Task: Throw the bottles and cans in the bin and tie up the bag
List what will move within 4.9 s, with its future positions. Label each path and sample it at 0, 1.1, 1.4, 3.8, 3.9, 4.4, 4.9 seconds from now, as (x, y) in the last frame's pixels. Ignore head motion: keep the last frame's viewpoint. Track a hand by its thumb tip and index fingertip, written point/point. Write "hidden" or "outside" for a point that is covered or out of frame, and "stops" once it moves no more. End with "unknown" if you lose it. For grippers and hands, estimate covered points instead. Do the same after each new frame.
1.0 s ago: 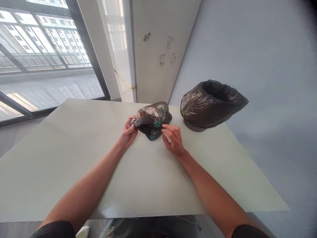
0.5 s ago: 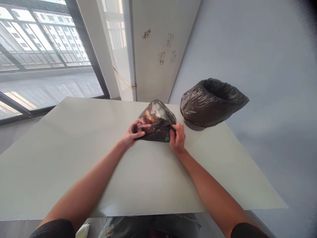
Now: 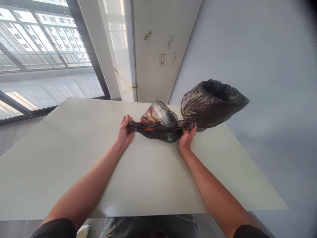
black plastic bag: (158, 124) (159, 125) (159, 125) (166, 119) (164, 119) (154, 118) (163, 117)
clear plastic bottle with teal cap: hidden hidden hidden (164, 138) (164, 136) (99, 106) (71, 109)
left hand: (130, 116)/(128, 118) (137, 127)/(131, 121) (138, 128)/(131, 125) (141, 122)/(146, 124) (160, 140)/(154, 133) (103, 118)/(100, 119) (82, 118)/(79, 118)
right hand: (185, 128)/(188, 123) (171, 132)/(166, 129) (168, 133)/(166, 120) (183, 128)/(176, 127) (183, 127)/(176, 127) (168, 134)/(168, 130) (175, 131)/(171, 125)

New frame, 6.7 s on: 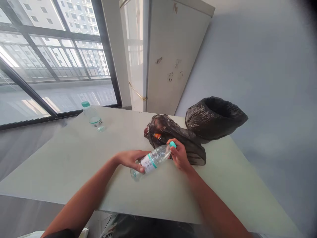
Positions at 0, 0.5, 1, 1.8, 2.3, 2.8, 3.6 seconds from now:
black plastic bag: (174, 136) (174, 139) (175, 140) (172, 138) (173, 139) (179, 142) (175, 142)
clear plastic bottle with teal cap: (153, 161) (83, 128) (71, 138) stops
orange soda can: (157, 136) (157, 136) (157, 136) (158, 137) (162, 139) (149, 144) hidden
left hand: (144, 174)/(154, 164) (94, 142)/(88, 135) (84, 144)/(62, 142) (152, 141)/(151, 127) (150, 143)/(152, 130) (156, 145)/(145, 131) unknown
right hand: (171, 147)/(168, 144) (166, 147)/(162, 146) (168, 146)/(163, 145) (164, 147)/(160, 146) (165, 142)/(169, 140) (169, 144)/(168, 138) (165, 145)/(165, 147)

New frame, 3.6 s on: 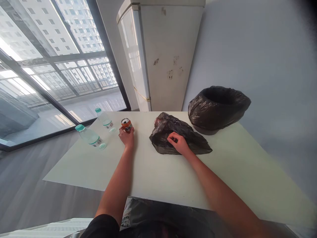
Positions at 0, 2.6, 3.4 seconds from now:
black plastic bag: (177, 135) (176, 141) (174, 138)
orange soda can: hidden (175, 177) (135, 141)
right hand: (168, 138)/(168, 141) (179, 161)/(165, 154) (168, 149)/(160, 141)

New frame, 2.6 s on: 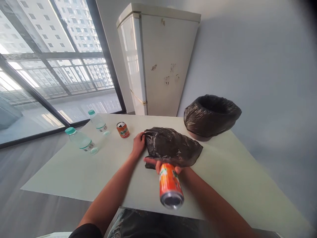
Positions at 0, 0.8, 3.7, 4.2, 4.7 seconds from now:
black plastic bag: (171, 147) (171, 145) (171, 143) (170, 148) (178, 155)
orange soda can: (170, 186) (130, 146) (111, 147) stops
left hand: (145, 135)/(147, 132) (135, 153)/(128, 148) unknown
right hand: (175, 169)/(160, 161) (164, 156)/(156, 147) (159, 162)/(155, 159) (191, 191)/(184, 196) (174, 137)/(173, 133)

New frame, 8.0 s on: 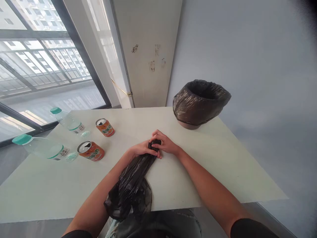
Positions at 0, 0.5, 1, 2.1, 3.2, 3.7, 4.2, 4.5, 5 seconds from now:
black plastic bag: (134, 180) (141, 167) (151, 154) (152, 145) (149, 124) (162, 135) (161, 138) (162, 141) (158, 135)
left hand: (159, 155)/(160, 154) (158, 147)/(152, 152) (159, 151)/(152, 160) (147, 132)/(157, 153) (148, 134)/(145, 138) (159, 147)/(151, 151) (157, 148)/(151, 150) (157, 150)/(151, 153) (157, 145)/(150, 150)
right hand: (152, 145)/(151, 142) (174, 126)/(165, 125) (174, 123)/(169, 128) (162, 134)/(156, 136) (168, 129)/(168, 121) (155, 134)/(150, 140) (163, 127)/(162, 134) (175, 123)/(178, 131) (158, 132)/(151, 135)

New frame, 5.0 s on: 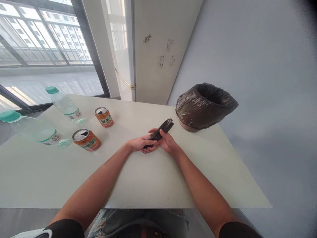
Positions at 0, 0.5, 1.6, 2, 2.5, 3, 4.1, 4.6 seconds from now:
black plastic bag: (160, 132) (159, 134) (156, 139) (158, 134) (160, 131) (159, 130) (159, 127) (160, 129)
left hand: (158, 142)/(150, 147) (158, 136)/(158, 142) (154, 148)/(158, 146) (157, 139)/(159, 136) (158, 131)/(155, 134) (156, 130)/(154, 134) (152, 126)/(152, 131) (153, 127)/(153, 131)
right hand: (161, 130)/(152, 132) (162, 130)/(160, 127) (156, 132)/(157, 136) (160, 127)/(160, 133) (167, 124)/(165, 130) (166, 124)/(165, 130) (165, 125)/(166, 130) (164, 127)/(160, 127)

